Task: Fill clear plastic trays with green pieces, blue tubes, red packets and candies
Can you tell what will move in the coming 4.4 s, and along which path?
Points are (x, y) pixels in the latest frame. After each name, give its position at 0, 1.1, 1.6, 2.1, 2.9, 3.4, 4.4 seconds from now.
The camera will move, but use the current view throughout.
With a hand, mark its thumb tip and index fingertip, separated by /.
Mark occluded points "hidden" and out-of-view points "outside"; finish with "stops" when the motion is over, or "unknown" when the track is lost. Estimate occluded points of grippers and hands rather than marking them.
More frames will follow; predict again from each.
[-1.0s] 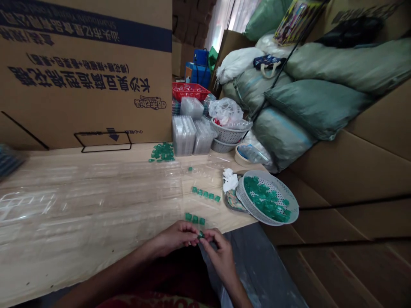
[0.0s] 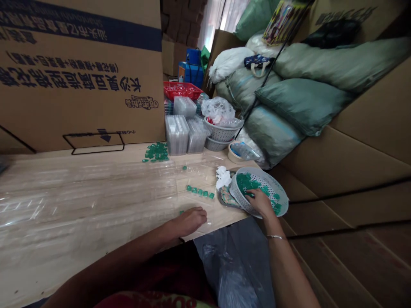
small green square piece: hidden (224, 194) (198, 208) (195, 237) (196, 231) (209, 218) (203, 217)
left hand: (206, 223)/(203, 232) (209, 211)/(209, 205) (201, 209)/(196, 209) (199, 244)/(191, 242) (199, 236)/(190, 230) (191, 218)/(195, 217) (174, 210)/(177, 209)
right hand: (248, 195)/(247, 193) (228, 196)/(228, 194) (202, 212)/(198, 210) (200, 244)/(195, 245) (198, 235)/(198, 239) (211, 222)/(208, 221) (249, 183)/(247, 183)

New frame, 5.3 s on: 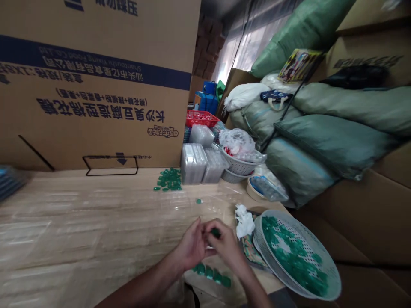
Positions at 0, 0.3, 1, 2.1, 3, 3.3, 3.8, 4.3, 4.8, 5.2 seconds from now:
handful of green pieces: (215, 233) (186, 227) (180, 222) (187, 229) (183, 223) (184, 222) (185, 220) (182, 225) stops
small green square piece: hidden hidden (190, 217) (197, 217) (203, 195) stops
small green square piece: hidden hidden hidden hidden hidden (195, 218) (201, 217) (206, 212) (209, 207) (212, 203)
left hand: (202, 216)/(212, 225) (188, 217)/(191, 217) (193, 222)/(188, 224) (198, 219)/(196, 228) (188, 208)/(193, 211) (196, 220)/(194, 218) (196, 220)/(191, 218) (186, 212)/(191, 217) (182, 207)/(191, 212) (181, 207)/(190, 211)
right hand: (213, 232)/(209, 232) (195, 221)/(195, 221) (196, 226)/(194, 229) (196, 230)/(193, 222) (194, 220)/(191, 220) (198, 220)/(199, 223) (204, 218)/(202, 218) unknown

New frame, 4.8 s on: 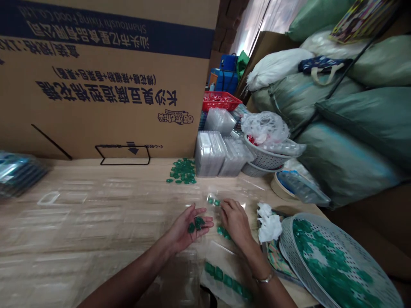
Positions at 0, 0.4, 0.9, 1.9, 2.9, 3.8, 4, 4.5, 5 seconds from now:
handful of green pieces: (196, 224) (196, 224) hidden hidden hidden hidden hidden (185, 232) hidden
small green square piece: hidden hidden (209, 221) (206, 222) (235, 207) stops
small green square piece: hidden hidden hidden hidden (182, 235) (196, 235) (197, 238) (198, 239) (200, 236)
left hand: (196, 205)/(206, 210) (195, 205)/(205, 209) (211, 221)/(206, 219) (207, 223)/(206, 221) (177, 231)/(179, 232) (196, 236)/(191, 236) (198, 239)/(194, 240) (198, 242)/(194, 236) (202, 237)/(198, 235)
right hand: (223, 209)/(218, 206) (227, 205)/(223, 200) (211, 221)/(210, 225) (208, 230)/(208, 229) (237, 209)/(236, 205) (197, 236)/(196, 237) (199, 242)/(200, 240) (201, 241)/(202, 241) (200, 238)/(203, 238)

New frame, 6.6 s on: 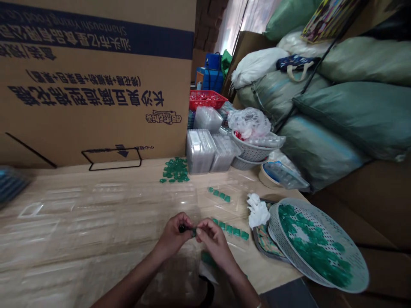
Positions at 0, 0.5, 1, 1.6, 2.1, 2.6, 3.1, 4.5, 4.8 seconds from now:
handful of green pieces: (182, 228) hidden hidden hidden hidden hidden (164, 234) hidden hidden
small green square piece: (194, 232) (234, 199) (232, 200) (231, 200) (231, 199) (232, 205) stops
left hand: (193, 233)/(191, 230) (197, 227)/(192, 225) (199, 234)/(193, 233) (202, 232)/(197, 232) (200, 235)/(195, 235) (177, 228)/(173, 228) (152, 212)/(171, 214) (194, 294)/(184, 283) (192, 294)/(186, 280)
right hand: (196, 231)/(197, 233) (236, 202)/(233, 202) (235, 203)/(231, 200) (234, 201)/(233, 204) (233, 199)/(231, 200) (236, 187)/(238, 185) (233, 219)/(229, 221) (192, 296)/(193, 292) (191, 291)/(193, 285)

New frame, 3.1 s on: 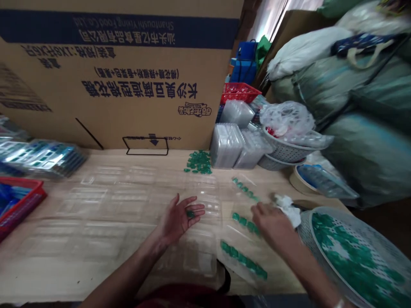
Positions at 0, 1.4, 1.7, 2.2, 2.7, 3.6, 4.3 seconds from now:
small green square piece: (256, 199) (256, 199) (256, 199) (256, 199) (256, 199) (256, 203) (236, 216)
small green square piece: hidden (213, 265) (213, 263) (209, 221) hidden hidden hidden
handful of green pieces: hidden hidden hidden hidden (327, 242) (219, 226) (224, 215)
left hand: (181, 193)/(197, 198) (218, 268)/(208, 257) (216, 267)/(210, 256) (205, 225)/(211, 221) (209, 224)/(212, 225) (224, 214)/(227, 216) (239, 219)/(236, 216)
right hand: (257, 215)/(253, 216) (214, 270)/(214, 268) (214, 265)/(216, 262) (216, 226)/(210, 222) (322, 246)/(319, 238) (259, 201)/(255, 203) (239, 219)/(235, 218)

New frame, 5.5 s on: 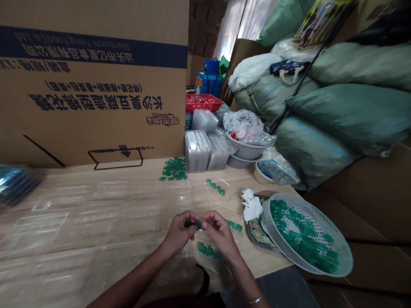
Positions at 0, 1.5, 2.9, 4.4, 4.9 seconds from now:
small green square piece: (199, 225) (229, 198) stops
handful of green pieces: (189, 223) (179, 227) (168, 275) hidden (173, 248)
small green square piece: hidden hidden (184, 262) (178, 267) (192, 227)
left hand: (201, 227)/(201, 223) (178, 209)/(191, 212) (182, 257)/(185, 255) (179, 259)/(179, 252) (187, 236)/(183, 230)
right hand: (203, 223)/(204, 222) (214, 208)/(212, 210) (189, 261)/(189, 267) (182, 273)/(180, 270) (196, 230)/(193, 231)

